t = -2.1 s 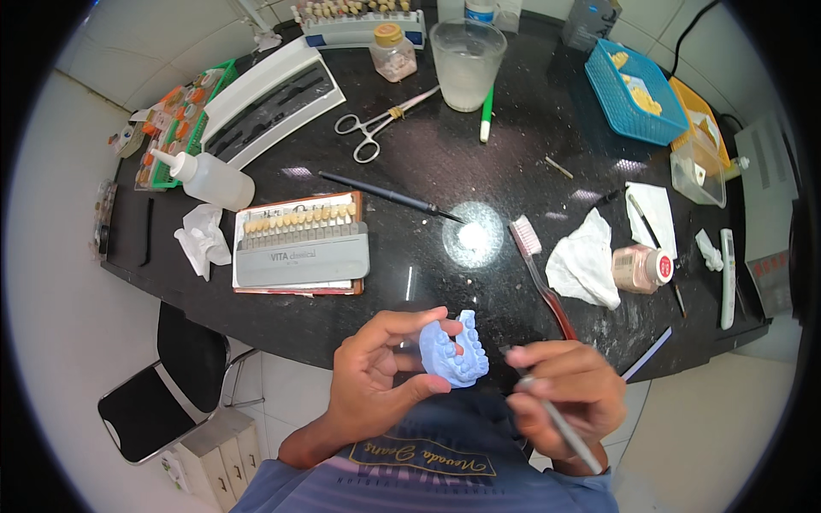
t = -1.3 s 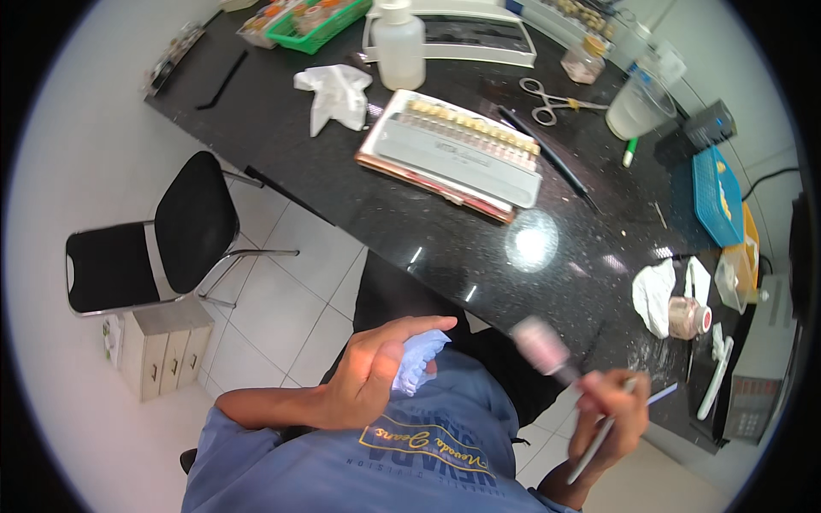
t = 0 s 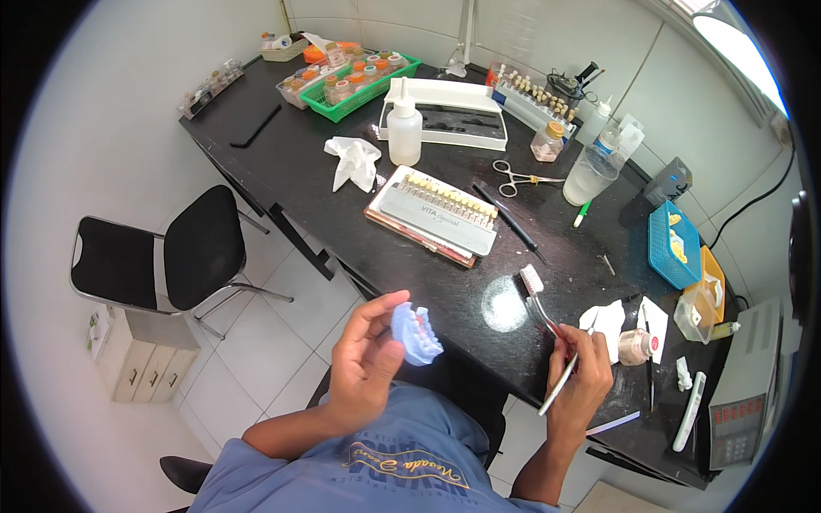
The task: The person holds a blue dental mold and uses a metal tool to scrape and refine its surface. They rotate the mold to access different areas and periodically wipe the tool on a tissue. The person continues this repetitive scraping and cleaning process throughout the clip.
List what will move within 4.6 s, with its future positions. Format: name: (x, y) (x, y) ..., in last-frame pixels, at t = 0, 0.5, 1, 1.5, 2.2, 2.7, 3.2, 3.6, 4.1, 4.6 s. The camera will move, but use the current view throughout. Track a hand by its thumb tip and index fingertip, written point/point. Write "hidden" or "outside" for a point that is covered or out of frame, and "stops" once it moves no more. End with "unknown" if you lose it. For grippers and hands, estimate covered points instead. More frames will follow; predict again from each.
blue dental mold: (416, 335) (424, 348) (422, 324) (421, 322) (416, 315) (414, 319) (416, 321) (412, 316) (412, 318) (427, 329)
metal scalpel tool: (564, 376) (559, 414) (479, 373) (485, 362) (489, 362) (479, 370) (481, 368) (485, 369) (489, 371) (480, 380)
left hand: (397, 343)/(396, 290) (405, 359)/(404, 297) (416, 341)/(406, 278) (435, 362)/(410, 286) (443, 344)/(410, 300) (440, 350)/(397, 308) (440, 351)/(404, 319) (436, 351)/(396, 301) (444, 346)/(397, 314) (445, 327)/(445, 284)
right hand: (563, 345)/(566, 331) (556, 369)/(552, 353) (428, 358)/(447, 328) (445, 350)/(460, 321) (450, 339)/(466, 329) (438, 341)/(459, 344) (436, 341)/(458, 345) (437, 340)/(458, 343) (435, 343)/(458, 342) (435, 349)/(460, 352)

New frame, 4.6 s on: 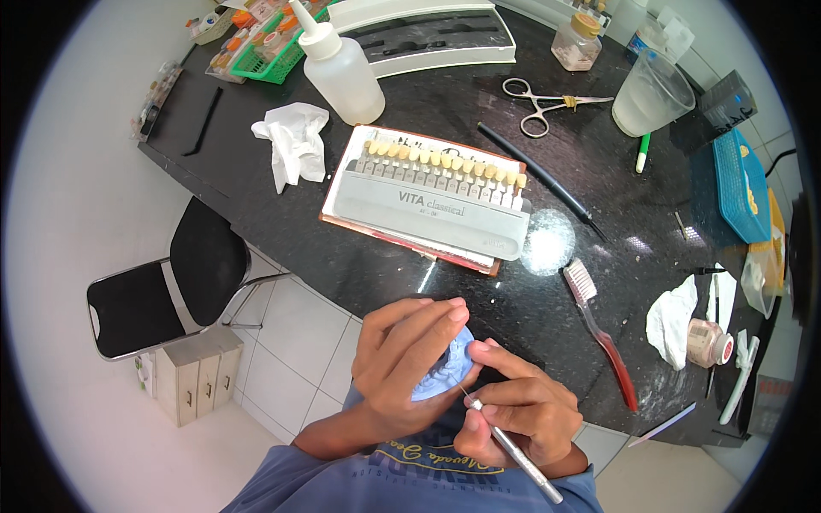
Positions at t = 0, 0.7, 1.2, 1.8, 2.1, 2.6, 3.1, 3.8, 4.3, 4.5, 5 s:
blue dental mold: (444, 368) (450, 368) (450, 371) (450, 371) (445, 368) (433, 396) (399, 389) (359, 389) (353, 376) (355, 375) (388, 373)
metal scalpel tool: (512, 448) (513, 447) (515, 448) (513, 447) (533, 448) (522, 424) (608, 407) (516, 438) (601, 395) (601, 389) (497, 438)
red toothbrush: (600, 333) (600, 333) (600, 333) (600, 333) (600, 333) (600, 333) (600, 336) (478, 374) (583, 335) (584, 332) (566, 339)
left hand: (470, 348)/(459, 308) (472, 349)/(468, 313) (470, 351)/(473, 319) (473, 353)/(474, 318) (479, 359)/(471, 318) (467, 439)/(441, 360) (428, 434)/(384, 336) (391, 423)/(339, 335) (364, 425)/(334, 311) (347, 416)/(357, 323) (396, 418)/(386, 348)
right hand: (454, 406)/(487, 409) (466, 392)/(498, 404) (469, 391)/(498, 406) (469, 390)/(497, 407) (480, 405)/(505, 406) (469, 410)/(476, 386) (606, 359)/(609, 345) (484, 403)/(463, 390) (600, 347)/(592, 330) (593, 346)/(597, 325) (463, 414)/(479, 397)

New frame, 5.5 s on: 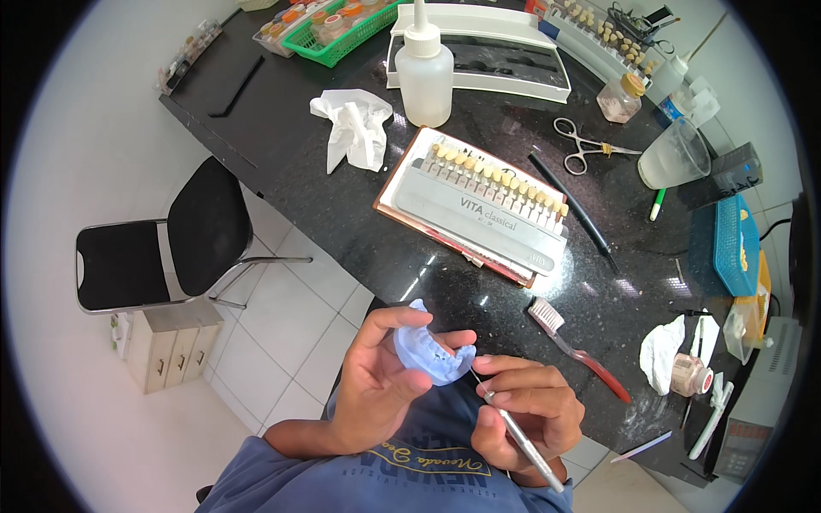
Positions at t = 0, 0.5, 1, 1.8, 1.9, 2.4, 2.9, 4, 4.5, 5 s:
metal scalpel tool: (518, 435) (502, 440) (485, 446) (482, 449) (481, 449) (487, 441) (491, 437) (516, 434) (494, 441) (486, 443)
left hand: (419, 382)/(423, 315) (422, 384)/(413, 319) (436, 395)/(408, 329) (420, 385)/(407, 320) (418, 385)/(407, 320) (404, 373)/(417, 314) (399, 368)/(422, 313) (399, 372)/(417, 312) (421, 380)/(403, 317) (414, 378)/(401, 313)
right hand: (465, 403)/(495, 392) (451, 397)/(485, 398) (439, 398)/(476, 404) (430, 413)/(467, 410) (428, 413)/(467, 410) (433, 418)/(464, 401) (436, 407)/(465, 399) (459, 401)/(486, 397) (442, 397)/(472, 398) (433, 402)/(465, 403)

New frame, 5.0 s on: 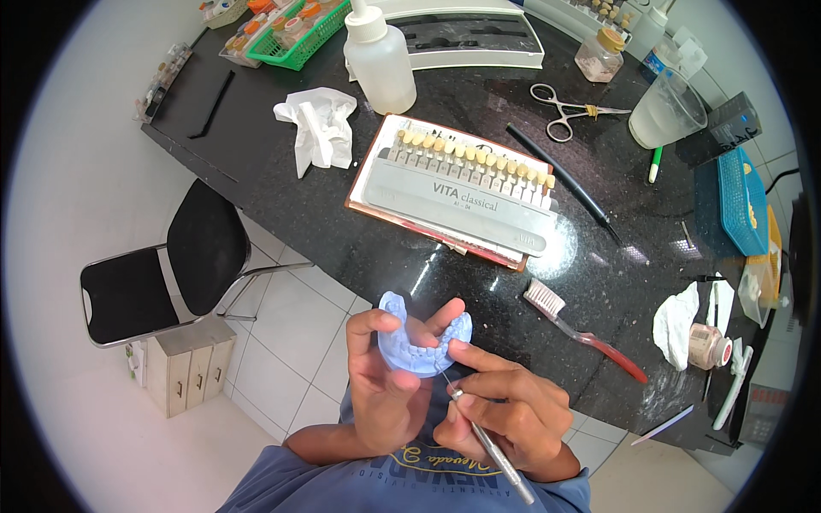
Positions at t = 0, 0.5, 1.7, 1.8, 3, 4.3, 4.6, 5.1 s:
blue dental mold: (419, 349) (416, 347) (409, 342) (409, 342) (416, 329) stops
metal scalpel tool: (489, 442) (496, 441) (491, 433) (491, 432) (504, 433) (487, 428) (492, 429) (499, 423)
left hand: (405, 381)/(388, 313) (386, 373)/(395, 304) (372, 353)/(412, 300) (372, 353)/(412, 300) (378, 344)/(394, 277) (368, 348)/(392, 285) (362, 340)/(404, 286) (364, 326)/(412, 287)
right hand: (430, 404)/(463, 402) (439, 410)/(469, 406) (437, 397)/(461, 396) (438, 397)/(461, 397) (445, 392)/(472, 392) (429, 385)/(462, 382) (438, 391)/(462, 388) (445, 387)/(467, 387)

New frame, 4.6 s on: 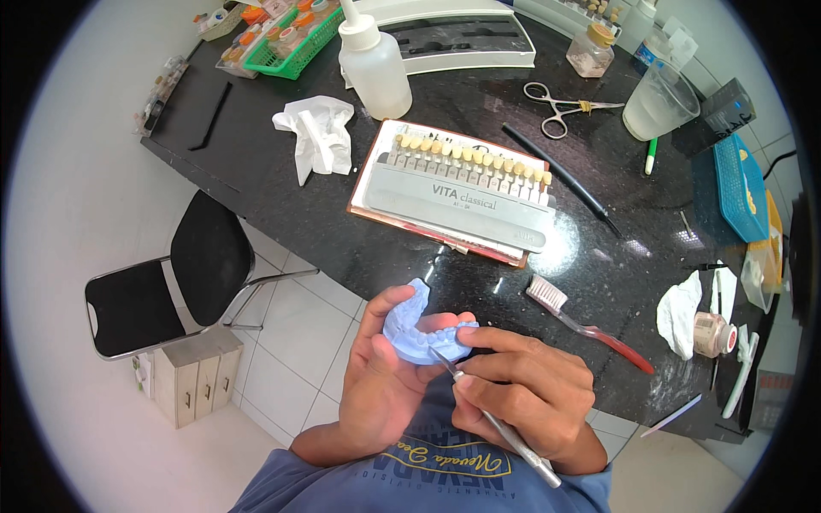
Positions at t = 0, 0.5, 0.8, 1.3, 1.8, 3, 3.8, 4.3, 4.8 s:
left hand: (369, 341)/(408, 287) (370, 328)/(416, 288) (374, 322)/(421, 284) (366, 313)/(423, 284) (365, 313)/(424, 284) (382, 345)/(409, 283) (361, 339)/(400, 287) (362, 335)/(407, 280) (393, 359)/(376, 286)
right hand: (446, 389)/(469, 385) (452, 385)/(474, 384) (462, 376)/(480, 379) (454, 387)/(473, 379) (453, 393)/(470, 374) (455, 383)/(481, 391) (443, 384)/(474, 382) (453, 388)/(480, 385) (452, 378)/(477, 378)

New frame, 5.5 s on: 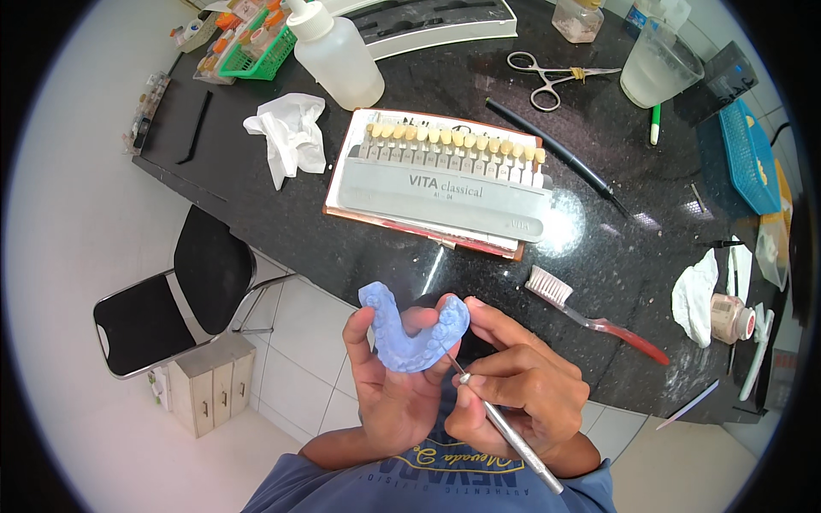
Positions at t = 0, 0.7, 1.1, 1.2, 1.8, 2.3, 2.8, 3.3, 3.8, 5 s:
blue dental mold: (412, 342) (413, 344) (421, 341) (420, 340) (426, 339) (426, 335) (427, 337) (426, 338) (425, 340) (394, 361)
metal scalpel tool: (505, 428) (512, 431) (532, 424) (526, 427) (525, 428) (526, 428) (529, 427) (536, 429) (540, 430) (624, 378)
left hand: (395, 380)/(349, 296) (401, 379)/(351, 302) (369, 361)/(398, 286) (369, 360)/(404, 286) (383, 373)/(404, 287) (445, 378)/(402, 289) (442, 377)/(405, 283) (424, 373)/(412, 278) (414, 371)/(419, 278) (358, 389)/(389, 299)
right hand: (453, 378)/(479, 381) (456, 382)/(482, 385) (478, 396)/(505, 382) (472, 394)/(497, 386) (478, 389)/(495, 383) (469, 388)/(498, 387) (477, 388)/(500, 386) (475, 396)/(505, 397) (476, 403)/(507, 403) (617, 334)/(625, 320)

